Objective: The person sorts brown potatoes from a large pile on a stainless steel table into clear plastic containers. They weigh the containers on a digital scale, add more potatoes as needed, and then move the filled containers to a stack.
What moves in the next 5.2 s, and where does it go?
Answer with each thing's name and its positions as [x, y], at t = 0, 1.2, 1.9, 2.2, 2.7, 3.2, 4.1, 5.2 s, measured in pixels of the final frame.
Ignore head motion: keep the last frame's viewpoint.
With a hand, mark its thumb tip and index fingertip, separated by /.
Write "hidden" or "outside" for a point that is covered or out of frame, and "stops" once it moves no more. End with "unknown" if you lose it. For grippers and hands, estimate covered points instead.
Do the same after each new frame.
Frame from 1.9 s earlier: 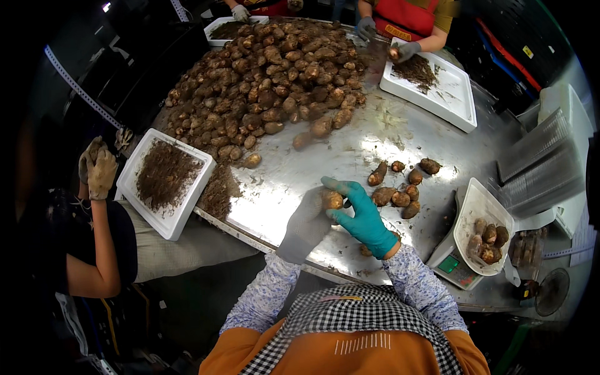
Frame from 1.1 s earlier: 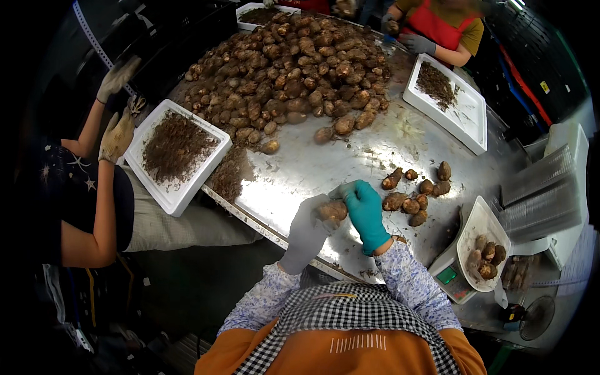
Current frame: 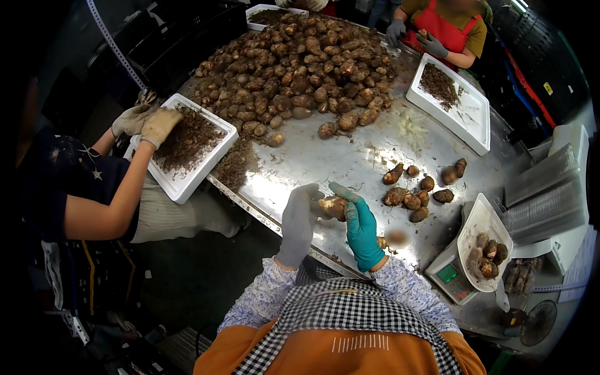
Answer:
clear plastic clamshell container: [487, 256] [487, 256] [487, 256] [477, 248] [487, 260] [482, 254] [487, 254] [497, 316]
brown potato with a pale end: [332, 207] [409, 240] hidden hidden hidden hidden hidden hidden
left hand: [305, 196]/[318, 189] [402, 218]/[406, 211] [430, 198]/[430, 175] [485, 202]/[483, 204] [471, 260]/[484, 248] [468, 259]/[466, 238] [488, 235]/[479, 233] [508, 283]/[506, 275]
right hand: [348, 205]/[338, 189] [412, 254]/[439, 228] [508, 307]/[506, 299] [515, 238]/[508, 233] [494, 284]/[505, 272] [488, 283]/[485, 276] [505, 284]/[502, 271] [497, 326]/[498, 321]

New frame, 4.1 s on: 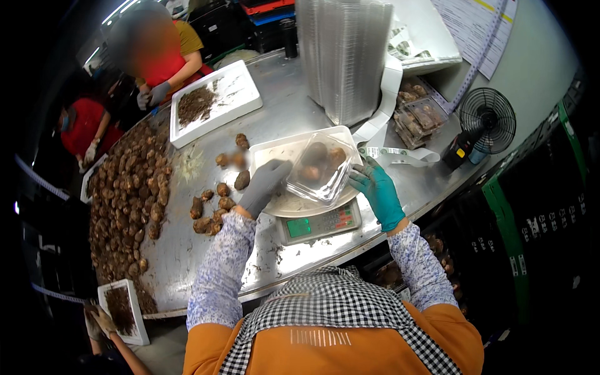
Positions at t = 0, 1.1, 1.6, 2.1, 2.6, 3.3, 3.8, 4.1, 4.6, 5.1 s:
clear plastic clamshell container: [322, 169] [428, 181] [428, 174] [430, 170] stops
white label strip: [398, 156] [398, 156] [398, 156] [377, 142] [394, 151] [377, 146] [384, 191] [389, 188] stops
left hand: [287, 164]/[290, 167] [357, 168]/[357, 161] [316, 168]/[321, 164] [293, 182]/[297, 176] [334, 191]/[338, 189] [266, 223]/[272, 217] [242, 225]/[249, 220] [246, 213]/[252, 207] [209, 239]/[214, 232] [210, 242]/[216, 235]
right hand: [370, 165]/[361, 157] [439, 187]/[438, 179] [432, 179]/[439, 180] [389, 152]/[389, 152] [366, 188]/[366, 189] [395, 152]/[395, 150] [392, 202]/[387, 191] [372, 27]/[375, 21] [355, 6]/[352, 7] outside

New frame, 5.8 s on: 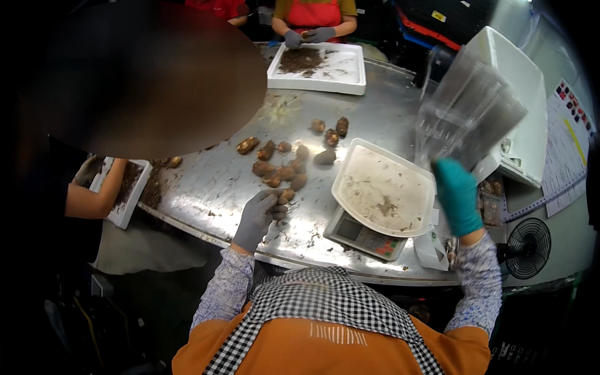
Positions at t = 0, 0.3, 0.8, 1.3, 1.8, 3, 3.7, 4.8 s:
clear plastic clamshell container: [441, 127] [400, 185] [391, 193] stops
round brown potato: hidden hidden hidden [247, 182] hidden hidden [377, 182] [287, 185]
small brown potato: hidden hidden [293, 164] [296, 164] hidden [419, 191] [406, 214] [406, 214]
oblong brown potato: hidden hidden [287, 176] [287, 176] hidden [411, 214] [388, 211] [388, 211]
left hand: [272, 195]/[280, 193] [254, 197]/[258, 192] [264, 185]/[271, 166] [239, 178]/[250, 172] [268, 189]/[267, 178] [409, 190]/[418, 170] [372, 184]/[384, 170] [269, 177]/[288, 174]
right hand: [439, 170]/[436, 163] [381, 215]/[383, 206] [295, 201]/[301, 179] [288, 184]/[290, 166] [298, 177]/[301, 173] [430, 188]/[411, 185] [429, 177]/[424, 174] [500, 91]/[492, 85]

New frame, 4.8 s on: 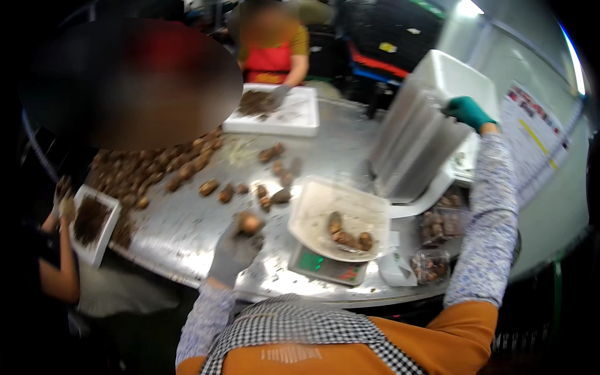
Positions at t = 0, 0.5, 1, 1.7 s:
clear plastic clamshell container: [429, 101] [436, 98] [440, 101] [448, 89]
round brown potato: [249, 223] [221, 224] [225, 219] [223, 216]
left hand: [233, 216]/[250, 213] [207, 218]/[221, 221] [210, 214]/[226, 212] [207, 212]/[222, 209]
right hand: [448, 113]/[441, 109] [453, 115]/[449, 112] [456, 112]/[452, 114] [467, 99]/[462, 95]

